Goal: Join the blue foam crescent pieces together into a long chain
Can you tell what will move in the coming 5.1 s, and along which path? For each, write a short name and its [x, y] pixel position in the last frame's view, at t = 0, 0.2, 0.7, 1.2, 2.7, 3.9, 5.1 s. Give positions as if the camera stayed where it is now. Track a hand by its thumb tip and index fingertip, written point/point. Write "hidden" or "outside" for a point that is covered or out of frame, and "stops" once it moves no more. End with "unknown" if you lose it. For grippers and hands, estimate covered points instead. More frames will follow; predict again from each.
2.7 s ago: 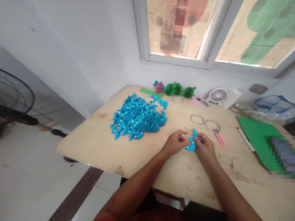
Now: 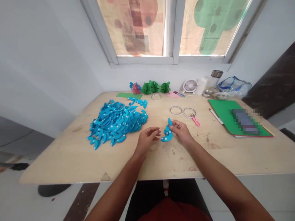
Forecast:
blue foam crescent piece: [165, 132] [165, 133] [164, 126] [163, 128] [166, 128] [166, 128] hidden
left hand: [159, 132]/[160, 130] [165, 130]/[165, 133] [163, 127]/[162, 129] [161, 128]/[161, 131] [166, 131]/[164, 133] stops

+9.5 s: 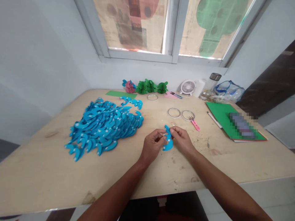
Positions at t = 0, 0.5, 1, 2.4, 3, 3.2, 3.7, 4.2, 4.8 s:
blue foam crescent chain: [169, 139] [168, 139] [168, 139] [169, 139] [169, 140] [169, 140] [170, 140] [167, 145] [166, 145]
left hand: [167, 138]/[167, 135] [167, 138]/[165, 133] [167, 138]/[165, 132] [167, 138]/[166, 131] [167, 138]/[166, 131] [166, 138]/[166, 131] [166, 136]/[165, 131] [165, 134]/[166, 135] [163, 133]/[165, 137]
right hand: [170, 130]/[169, 135] [170, 130]/[170, 135] [170, 129]/[170, 136] [168, 132]/[168, 134] [168, 132]/[168, 134] [168, 132]/[169, 135] [169, 132]/[169, 134] [166, 136]/[166, 138] [165, 137]/[165, 139]

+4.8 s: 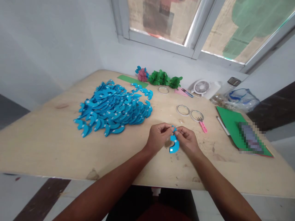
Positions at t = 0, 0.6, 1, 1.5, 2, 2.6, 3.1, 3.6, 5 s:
blue foam crescent chain: [175, 141] [180, 145] [181, 146] [181, 147] [182, 147] [184, 148] [184, 149] [183, 145] [176, 140]
left hand: [174, 129]/[175, 133] [176, 131]/[179, 129] [176, 131]/[177, 130] [176, 132]/[177, 130] [177, 132]/[178, 131] [177, 134]/[177, 133] [178, 134]/[177, 132] [176, 130]/[177, 130] [174, 128]/[171, 134]
right hand: [175, 132]/[173, 135] [177, 135]/[174, 136] [177, 135]/[175, 137] [177, 135]/[174, 137] [177, 134]/[176, 138] [178, 135]/[176, 139] [177, 135]/[178, 140] [178, 132]/[179, 136] [174, 132]/[174, 137]

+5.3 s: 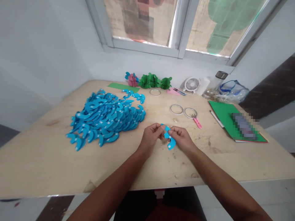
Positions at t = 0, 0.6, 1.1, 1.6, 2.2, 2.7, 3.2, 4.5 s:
blue foam crescent chain: [170, 138] [170, 133] [168, 131] [169, 130] stops
left hand: [166, 126]/[164, 132] [168, 130]/[167, 132] [166, 128]/[164, 130] [168, 129]/[165, 126] stops
right hand: [168, 131]/[169, 137] [172, 127]/[171, 136] [169, 131]/[169, 136] [169, 130]/[170, 135] [171, 129]/[171, 134] [172, 129]/[172, 134] [171, 129]/[172, 134] [175, 126]/[173, 134]

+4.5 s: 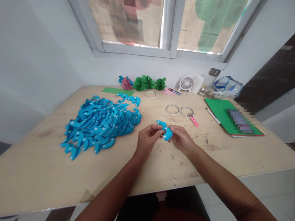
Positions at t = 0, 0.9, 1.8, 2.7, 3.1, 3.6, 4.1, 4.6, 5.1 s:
blue foam crescent piece: hidden hidden hidden [159, 127] [155, 121] [155, 122] [156, 126] [159, 129] [163, 133]
right hand: [170, 126]/[169, 135] [169, 128]/[170, 136] [167, 131]/[167, 135] [166, 132]/[166, 136] [165, 133]/[165, 138] [165, 133]/[165, 137] [165, 133]/[165, 137] [165, 133]/[165, 137] [168, 133]/[167, 136]

